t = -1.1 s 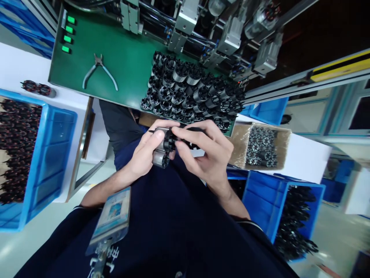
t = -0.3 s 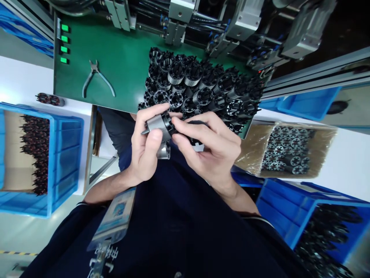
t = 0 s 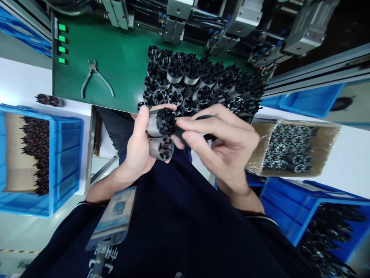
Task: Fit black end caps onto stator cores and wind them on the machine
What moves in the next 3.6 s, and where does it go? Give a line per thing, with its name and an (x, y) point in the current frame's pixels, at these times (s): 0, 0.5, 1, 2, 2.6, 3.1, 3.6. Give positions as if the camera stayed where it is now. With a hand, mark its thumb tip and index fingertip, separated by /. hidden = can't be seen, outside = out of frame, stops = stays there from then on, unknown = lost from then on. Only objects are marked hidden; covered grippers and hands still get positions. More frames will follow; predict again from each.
silver stator core: (154, 124) (155, 127) (151, 122) (142, 111) (152, 116) (150, 112) hidden
silver stator core: (161, 148) (159, 151) (159, 144) (151, 133) (156, 140) (153, 135) hidden
black plastic end cap: (166, 121) (165, 126) (162, 121) (151, 107) (161, 114) (158, 109) hidden
black plastic end cap: (205, 127) (195, 132) (190, 129) (162, 130) (165, 138) (162, 133) (178, 132)
left hand: (140, 98)/(175, 109) (144, 107)/(174, 115) (153, 111)/(163, 109) (128, 86)/(152, 99) (137, 90)/(165, 106) (139, 90)/(159, 102) (180, 122)/(181, 116)
right hand: (182, 133)/(172, 129) (166, 130)/(164, 128) (167, 133)/(159, 117) (160, 141)/(159, 128) (163, 154)/(164, 135) (164, 148)/(157, 135) (178, 157)/(163, 92)

